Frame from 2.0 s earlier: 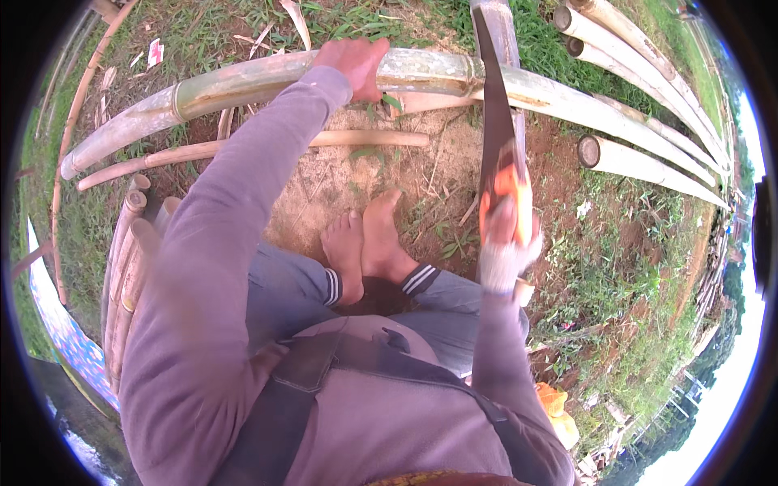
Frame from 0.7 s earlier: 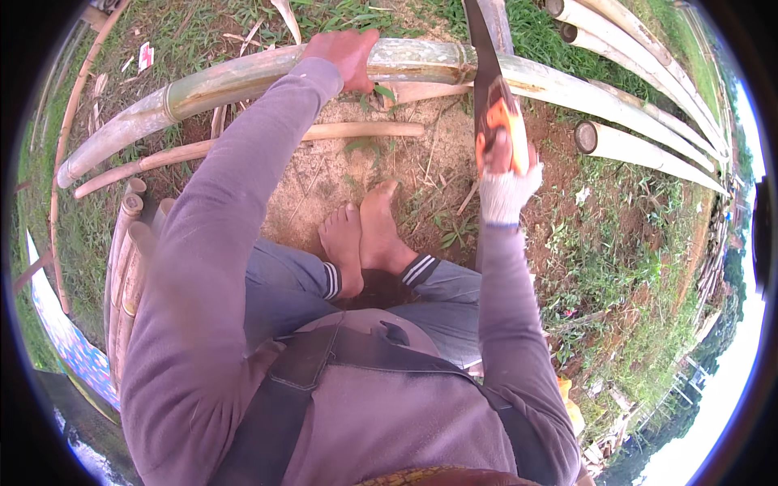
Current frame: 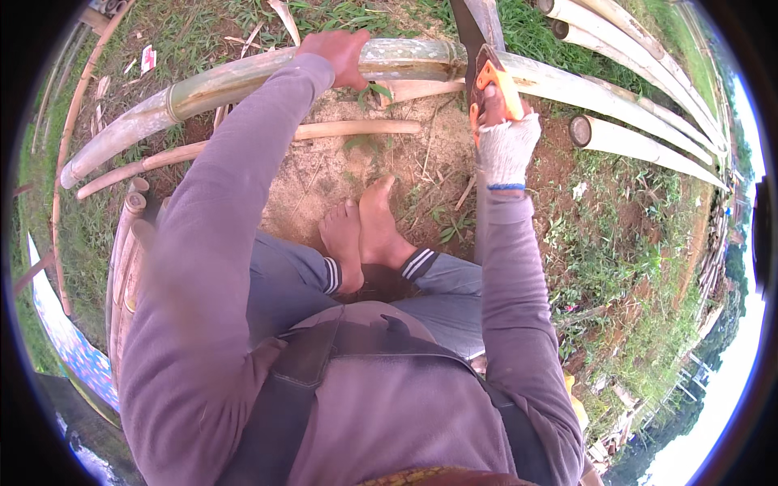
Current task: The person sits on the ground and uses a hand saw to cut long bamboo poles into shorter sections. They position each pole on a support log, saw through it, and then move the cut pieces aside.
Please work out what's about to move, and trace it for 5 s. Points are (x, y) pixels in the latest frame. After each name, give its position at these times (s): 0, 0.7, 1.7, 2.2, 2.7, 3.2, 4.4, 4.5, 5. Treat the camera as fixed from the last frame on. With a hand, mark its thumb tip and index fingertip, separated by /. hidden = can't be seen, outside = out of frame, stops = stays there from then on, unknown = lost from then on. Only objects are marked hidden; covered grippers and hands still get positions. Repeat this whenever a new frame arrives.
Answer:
hand saw with orange handle: (484, 61) (483, 107) (479, 59) (481, 64) (478, 115) (480, 173) (478, 143) (485, 69) (478, 124)
long pale green bamboo pole: (590, 95) (584, 89) (585, 95) (586, 94) (578, 90) (582, 88) (590, 96) (595, 100) (543, 86)
right hand: (488, 93)/(491, 99) (494, 162)/(495, 164) (493, 95)/(491, 95) (493, 109)/(493, 112) (487, 161)/(498, 151) (485, 221)/(492, 212) (479, 190)/(494, 174) (483, 110)/(492, 101) (477, 166)/(489, 152)

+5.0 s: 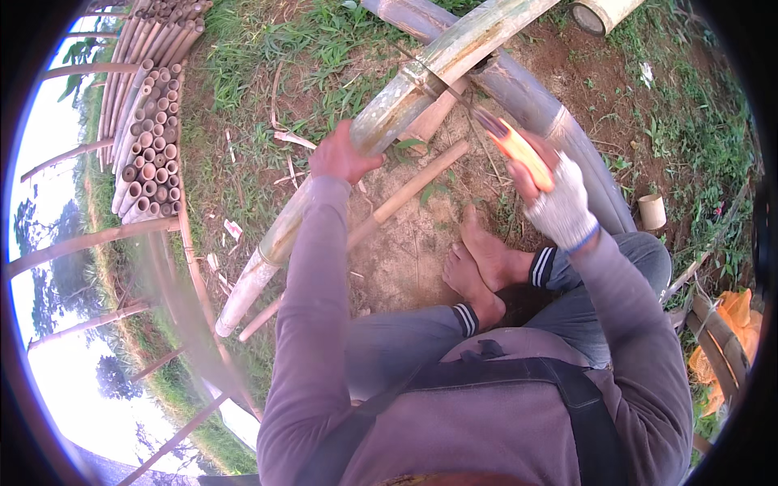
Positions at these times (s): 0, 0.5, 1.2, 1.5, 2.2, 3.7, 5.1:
hand saw with orange handle: (480, 118) (522, 170) (462, 94) (508, 147) (454, 93) (445, 82) (520, 173)
long pale green bamboo pole: (517, 12) (496, 21) (498, 26) (482, 34) (484, 32) (497, 25) outside
right hand: (510, 157)/(514, 132) (545, 222)/(551, 187) (498, 152)/(507, 118) (532, 201)/(541, 166) (490, 144)/(499, 115) (473, 124)/(480, 101) (543, 231)/(553, 193)

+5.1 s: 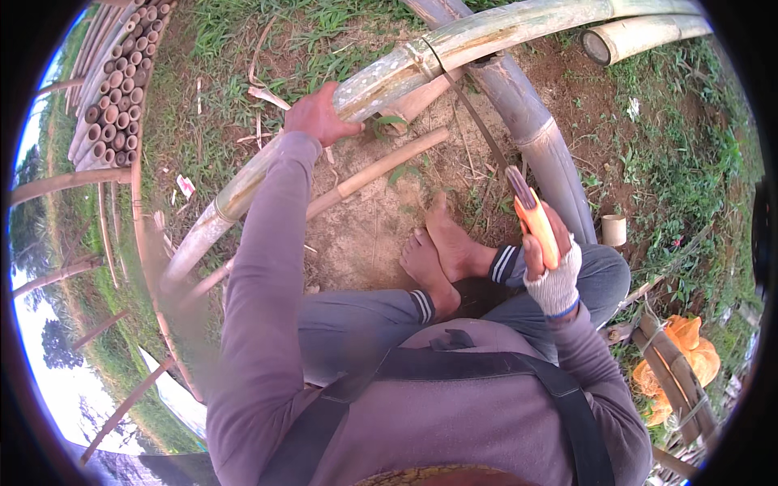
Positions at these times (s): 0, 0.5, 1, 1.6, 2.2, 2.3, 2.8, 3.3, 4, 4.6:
hand saw with orange handle: (508, 170) (498, 124) (472, 69) (499, 97) (520, 147) (530, 160) (527, 164) (510, 157) (495, 149) (495, 149)
thick mottled bamboo section: (270, 158) (271, 159) (269, 164) (273, 169) (274, 165) (275, 164) (272, 165) (272, 165) (241, 235) (218, 324)
long pale green bamboo pole: (565, 12) (567, 8) (576, 6) (571, 7) (570, 5) (569, 8) (570, 8) (574, 7) (639, 47) (639, 47)
left hand: (357, 131)/(334, 89) (360, 125)/(339, 84) (364, 122)/(345, 86) (369, 125)/(352, 87) (368, 126)/(350, 89) (369, 123)/(351, 93) (367, 126)/(348, 86) (366, 126)/(347, 86) (358, 211)/(334, 149) (188, 281)/(202, 256)
right hand: (522, 229)/(537, 195) (513, 169)/(519, 144) (489, 99)/(493, 91) (515, 108)/(515, 106) (541, 196)/(544, 173) (545, 209)/(547, 187) (542, 218)/(547, 190) (527, 203)/(536, 178) (511, 113)/(491, 69) (523, 251)/(527, 50)

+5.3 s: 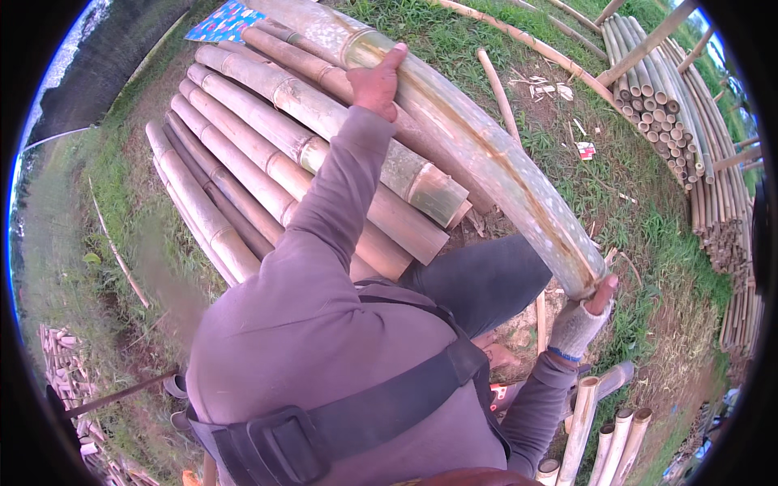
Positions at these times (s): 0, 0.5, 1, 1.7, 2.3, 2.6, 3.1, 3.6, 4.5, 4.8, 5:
hand saw with orange handle: (508, 394) (508, 394) (519, 394) (523, 386) (524, 387) (524, 386) (523, 385) (523, 387) (584, 450) stops
thick mottled bamboo section: (456, 122) (389, 116) (398, 111) hidden hidden hidden hidden hidden hidden hidden hidden
left hand: (400, 47)/(373, 60) (387, 93)/(374, 85) (513, 177)/(515, 153) (493, 417)/(500, 412) outside/(410, 473) outside/(411, 466) (437, 480)/(416, 464) (437, 482)/(413, 467) unknown
right hand: (617, 278)/(594, 259) (537, 248)/(554, 233) (482, 409)/(480, 415) (472, 387)/(471, 391) stops

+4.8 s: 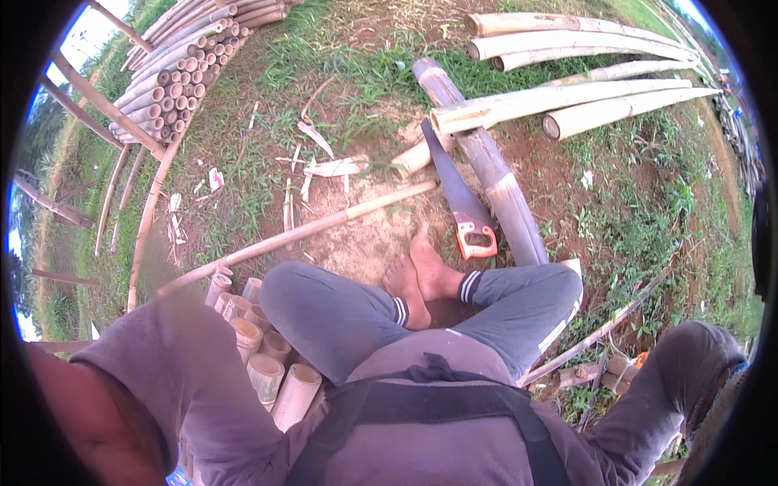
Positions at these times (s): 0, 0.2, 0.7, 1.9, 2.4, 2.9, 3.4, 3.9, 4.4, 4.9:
hand saw with orange handle: (459, 197) (459, 197) (459, 197) (448, 201) (440, 215) (445, 209) (468, 208) stops
long pale green bamboo pole: (541, 100) (541, 100) (541, 100) (541, 100) (550, 97) (483, 107) (408, 148) (378, 156) stops
thin tan bamboo stick: (295, 232) (295, 232) (295, 232) (295, 232) (295, 232) (295, 232) (295, 232) (295, 232) (290, 259) (279, 240)
right hand: (631, 409)/(687, 309) (668, 309)/(693, 192) (673, 184)/(678, 114) (460, 271)/(462, 268) (453, 272)/(455, 268) (459, 251)/(465, 250) (438, 117)/(419, 122) (341, 177)/(346, 182) (404, 211)/(410, 194) (430, 196)/(416, 176)

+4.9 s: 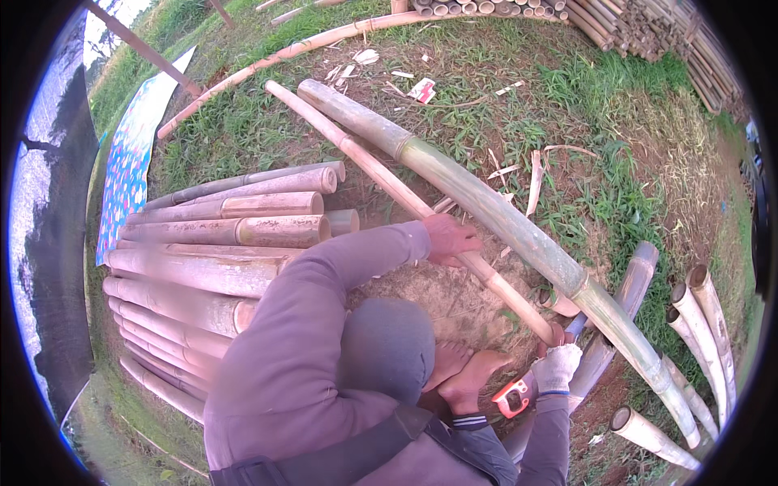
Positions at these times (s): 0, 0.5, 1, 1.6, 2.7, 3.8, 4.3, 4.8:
hand saw with orange handle: (525, 384) (525, 384) (525, 384) (525, 384) (577, 397) (593, 352) (592, 351) (605, 337)
long pale green bamboo pole: (547, 258) (547, 258) (547, 258) (547, 258) (607, 312) (601, 308) (604, 310) (607, 315)
thin tan bamboo stick: (413, 203) (439, 193) (488, 203) (520, 230) (526, 226) (529, 229) (529, 228) (531, 235)
left hand: (458, 266)/(470, 249) (495, 274)/(511, 254) (517, 270)/(549, 241) (546, 306)/(589, 280) (581, 315)/(610, 289) (583, 313)/(609, 290) (583, 315)/(608, 292) (588, 315)/(608, 303)
right hand: (540, 347)/(554, 326) (574, 348)/(589, 331) (591, 312)/(605, 301) (543, 348)/(556, 347) (529, 444)/(539, 443) (558, 398)/(559, 404) (555, 400)/(561, 402) (579, 381)/(581, 388)

